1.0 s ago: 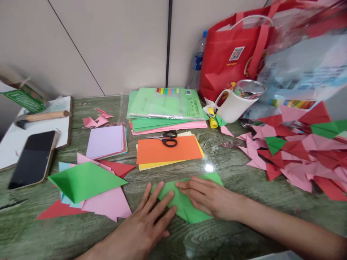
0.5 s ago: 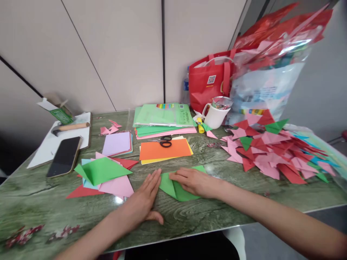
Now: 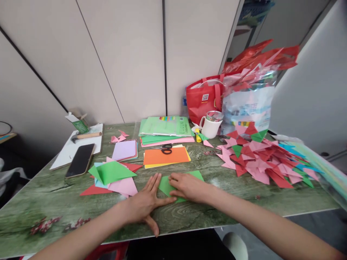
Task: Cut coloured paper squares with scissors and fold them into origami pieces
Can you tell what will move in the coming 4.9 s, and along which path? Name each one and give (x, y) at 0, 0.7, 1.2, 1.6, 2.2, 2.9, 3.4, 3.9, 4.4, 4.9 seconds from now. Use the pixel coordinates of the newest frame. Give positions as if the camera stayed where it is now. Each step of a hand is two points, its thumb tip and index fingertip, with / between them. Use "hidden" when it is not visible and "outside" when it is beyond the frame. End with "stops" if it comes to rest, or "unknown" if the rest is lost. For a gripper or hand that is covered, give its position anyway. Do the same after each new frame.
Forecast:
green paper sheet: (181, 187) (183, 185) (181, 185) (179, 185) (176, 182) (168, 180) (166, 178) (166, 180) stops
left hand: (158, 245)/(176, 198) (162, 220)/(163, 182) (159, 203)/(153, 177) (162, 202)/(150, 174) (166, 192)/(167, 182) (167, 184)/(171, 172) (168, 183)/(169, 163) (166, 183)/(172, 169) (160, 185)/(178, 184) (165, 183)/(175, 178)
right hand: (172, 194)/(172, 188) (170, 204)/(170, 185) (169, 207)/(168, 185) (169, 207)/(167, 184) (191, 175)/(186, 167) (182, 185)/(178, 181) (177, 175)/(171, 166) (181, 187)/(171, 174) (185, 192)/(174, 180) (186, 191)/(174, 179)

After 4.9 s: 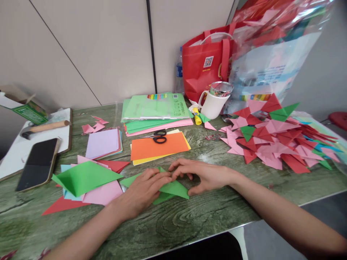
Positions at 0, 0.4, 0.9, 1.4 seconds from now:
left hand: (160, 188)/(174, 180) (158, 189)/(175, 188) (160, 192)/(177, 192) (157, 192)/(178, 196)
right hand: (189, 195)/(172, 182) (191, 193)/(178, 183) (188, 188)/(182, 187) (187, 190)/(177, 184)

